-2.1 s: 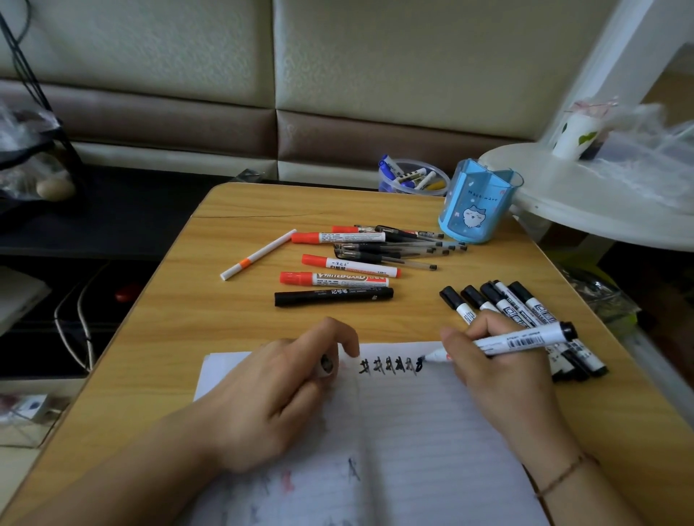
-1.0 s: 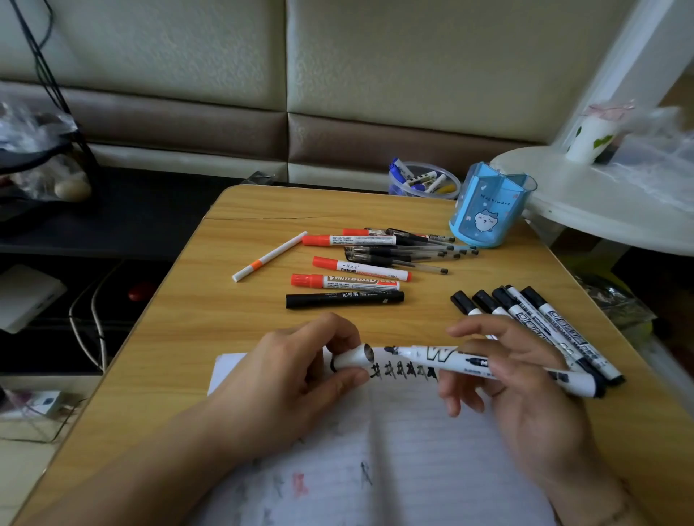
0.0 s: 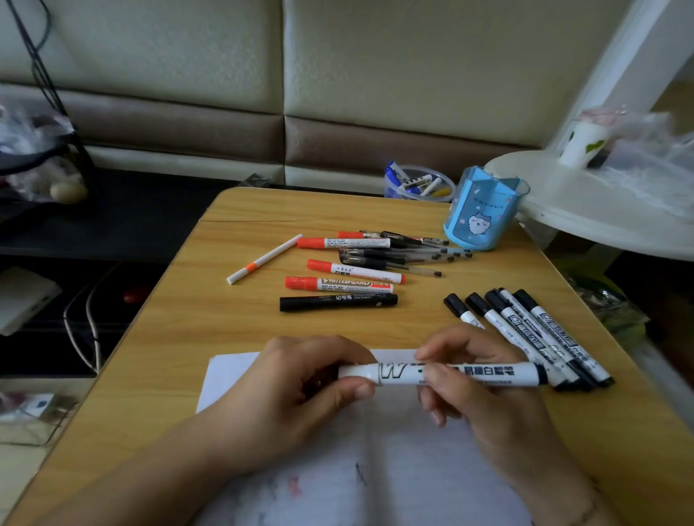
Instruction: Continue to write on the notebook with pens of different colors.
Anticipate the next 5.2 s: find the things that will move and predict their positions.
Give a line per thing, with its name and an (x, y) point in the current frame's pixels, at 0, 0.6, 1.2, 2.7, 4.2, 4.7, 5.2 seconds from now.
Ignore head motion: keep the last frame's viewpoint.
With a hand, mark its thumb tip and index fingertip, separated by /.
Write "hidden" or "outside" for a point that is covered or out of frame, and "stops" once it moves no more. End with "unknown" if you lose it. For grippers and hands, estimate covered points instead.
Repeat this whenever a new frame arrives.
white whiteboard marker with white cap and black end: (445, 374) (600, 286) (580, 338) (550, 313) stops
all-black marker: (338, 302) (338, 302) (338, 302) (420, 398) (515, 365) (505, 363) (428, 378)
left hand: (377, 381)/(382, 360) (373, 393)/(384, 371) (367, 382)/(380, 373) (382, 400)/(386, 390) (335, 361)/(373, 333) (356, 385)/(355, 349) (362, 374)/(368, 346)
right hand: (429, 378)/(419, 372) (579, 296)/(606, 277) (552, 304)/(552, 302) (363, 389)/(386, 382) (462, 350)/(489, 387) (473, 362)/(470, 349) (452, 388)/(418, 356)

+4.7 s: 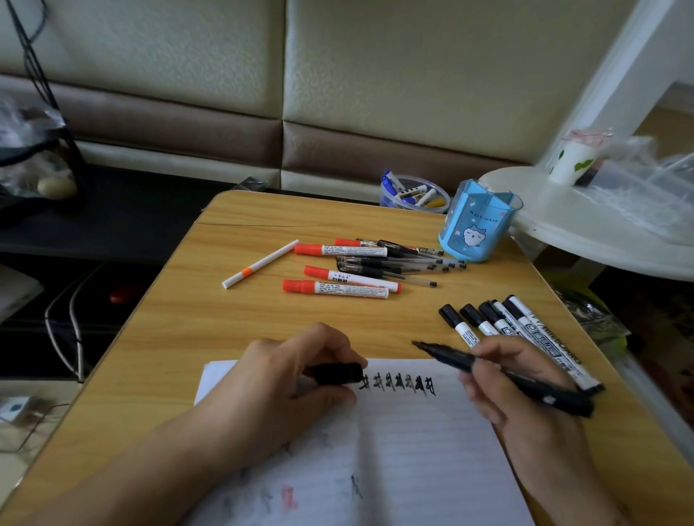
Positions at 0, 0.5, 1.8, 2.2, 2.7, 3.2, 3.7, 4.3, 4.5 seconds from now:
all-black marker: (504, 379) (430, 392) (519, 339) (505, 339) (506, 340) (498, 345) (490, 341) (479, 335) (479, 335)
thick white marker with red cap and red label: (336, 289) (336, 289) (336, 289) (336, 289) (336, 289) (336, 289) (336, 289) (353, 303) (367, 317)
left hand: (354, 397)/(356, 361) (362, 386)/(368, 358) (370, 394)/(380, 358) (370, 391)/(378, 368) (364, 389)/(375, 370) (365, 391)/(376, 371) (368, 392)/(381, 373) (347, 356)/(350, 318) (338, 333)/(329, 290)
right hand: (472, 377)/(467, 362) (451, 402)/(417, 369) (505, 360)/(502, 342) (488, 373)/(493, 352) (487, 374)/(495, 349) (494, 374)/(493, 352) (411, 342)/(403, 316) (379, 297)/(376, 288) (405, 316)/(397, 317)

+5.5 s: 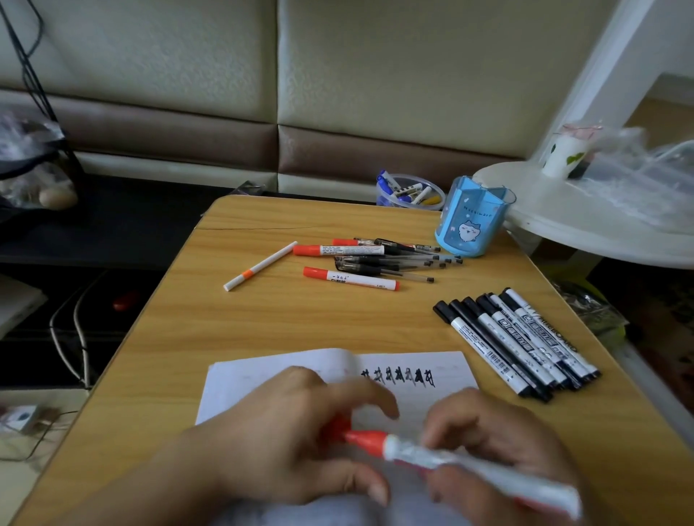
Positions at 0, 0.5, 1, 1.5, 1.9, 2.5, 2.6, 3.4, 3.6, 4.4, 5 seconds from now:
thick white marker with red cap and red label: (465, 354) (515, 375) (514, 376) (521, 377) (458, 399) (423, 401) (424, 401) (495, 401) (598, 458) hidden hidden

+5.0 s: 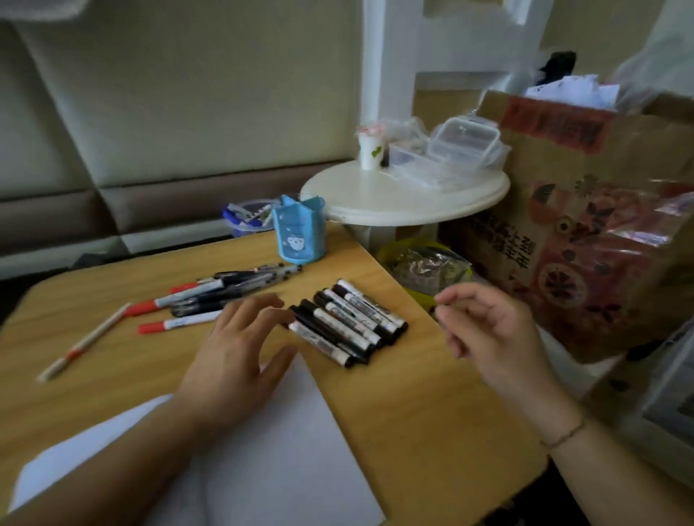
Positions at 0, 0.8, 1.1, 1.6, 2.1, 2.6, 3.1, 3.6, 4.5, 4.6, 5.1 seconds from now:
white marker with red cap and red end: (186, 321) (197, 315) (252, 317) (273, 362) (274, 365) (275, 368) (301, 329) (312, 346) (296, 341) (290, 339) (286, 337)
left hand: (294, 348)/(293, 321) (169, 322)/(159, 308) (231, 343)/(220, 343) (246, 376)/(255, 365) (254, 380)/(259, 365) (250, 376)/(244, 377) (196, 362)/(220, 321) (227, 360)/(207, 342) (225, 362)/(223, 341) (225, 362)/(225, 342) (227, 356)/(233, 341)
right hand: (432, 310)/(434, 308) (197, 311)/(212, 306) (235, 292)/(247, 310) (240, 352)/(256, 366) (243, 355)/(257, 369) (245, 359)/(261, 369) (263, 351)/(265, 343) (274, 351)/(282, 366) (254, 352)/(263, 352) (249, 344)/(261, 347) (271, 337)/(261, 342)

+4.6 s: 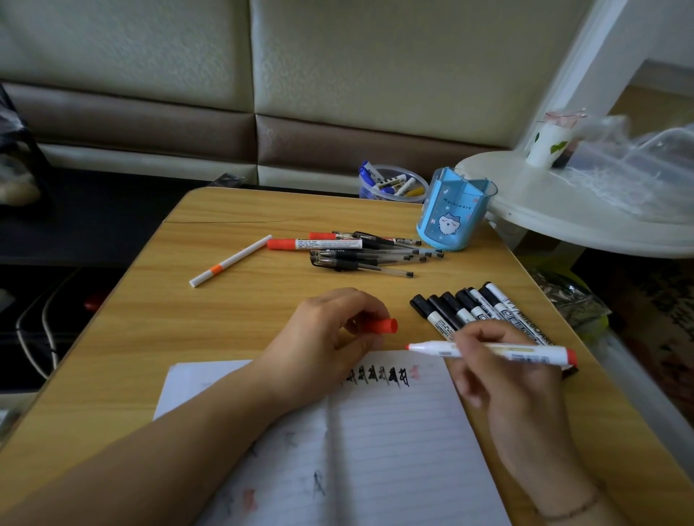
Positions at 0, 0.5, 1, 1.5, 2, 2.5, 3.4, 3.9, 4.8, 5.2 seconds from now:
white marker with red cap and red end: (492, 352) (484, 347) (481, 342) (457, 348) (465, 355) (476, 326) (448, 341) (429, 325) stops
thin white pen with orange band: (231, 260) (231, 260) (231, 260) (231, 260) (231, 260) (231, 260) (277, 227) (426, 346) (490, 365) (484, 368)
left hand: (377, 339)/(387, 318) (388, 336)/(397, 321) (387, 334)/(394, 316) (395, 338)/(399, 335) (393, 332)/(393, 337) (361, 289)/(351, 268) (262, 245)/(279, 219) (392, 342)/(392, 340) (362, 316)/(380, 292) (377, 330)/(381, 313)
right hand: (451, 342)/(448, 347) (468, 341)/(452, 341) (471, 338)/(451, 336) (465, 343)/(435, 328) (452, 351)/(436, 335) (457, 348)/(445, 314) (436, 347)/(438, 332) (467, 343)/(422, 329) (445, 347)/(457, 368) (445, 345)/(469, 383)

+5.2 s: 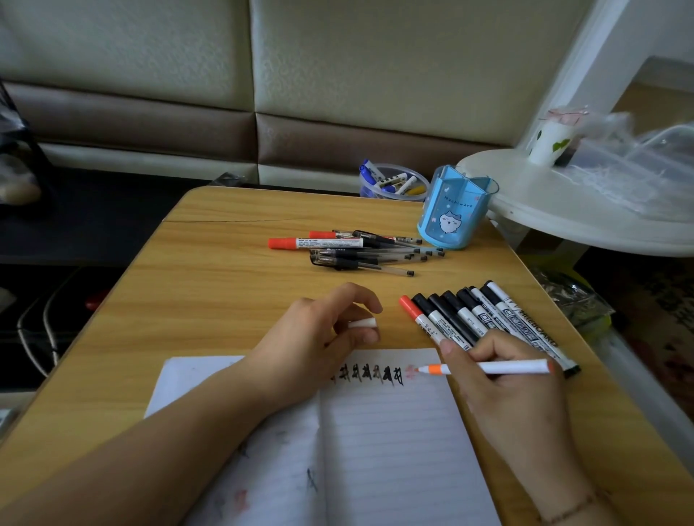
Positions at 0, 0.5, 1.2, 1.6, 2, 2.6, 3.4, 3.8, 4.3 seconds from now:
thin white pen with orange band: (485, 368) (491, 365) (488, 359) (460, 360) (455, 357) (445, 360) (425, 355) (407, 348) (364, 323)
left hand: (377, 329)/(381, 312) (375, 330)/(374, 321) (372, 333)/(381, 319) (372, 331)/(388, 311) (379, 328)/(398, 314) (387, 336)/(399, 293) (362, 310)/(372, 290) (337, 288)/(348, 262) (325, 281)/(338, 271)
right hand: (445, 344)/(469, 383) (449, 341)/(475, 382) (453, 333)/(451, 343) (446, 352)/(427, 343) (449, 351)/(425, 340) (434, 354)/(419, 345) (421, 367)/(429, 348) (422, 358)/(425, 354) (353, 252)/(354, 240)

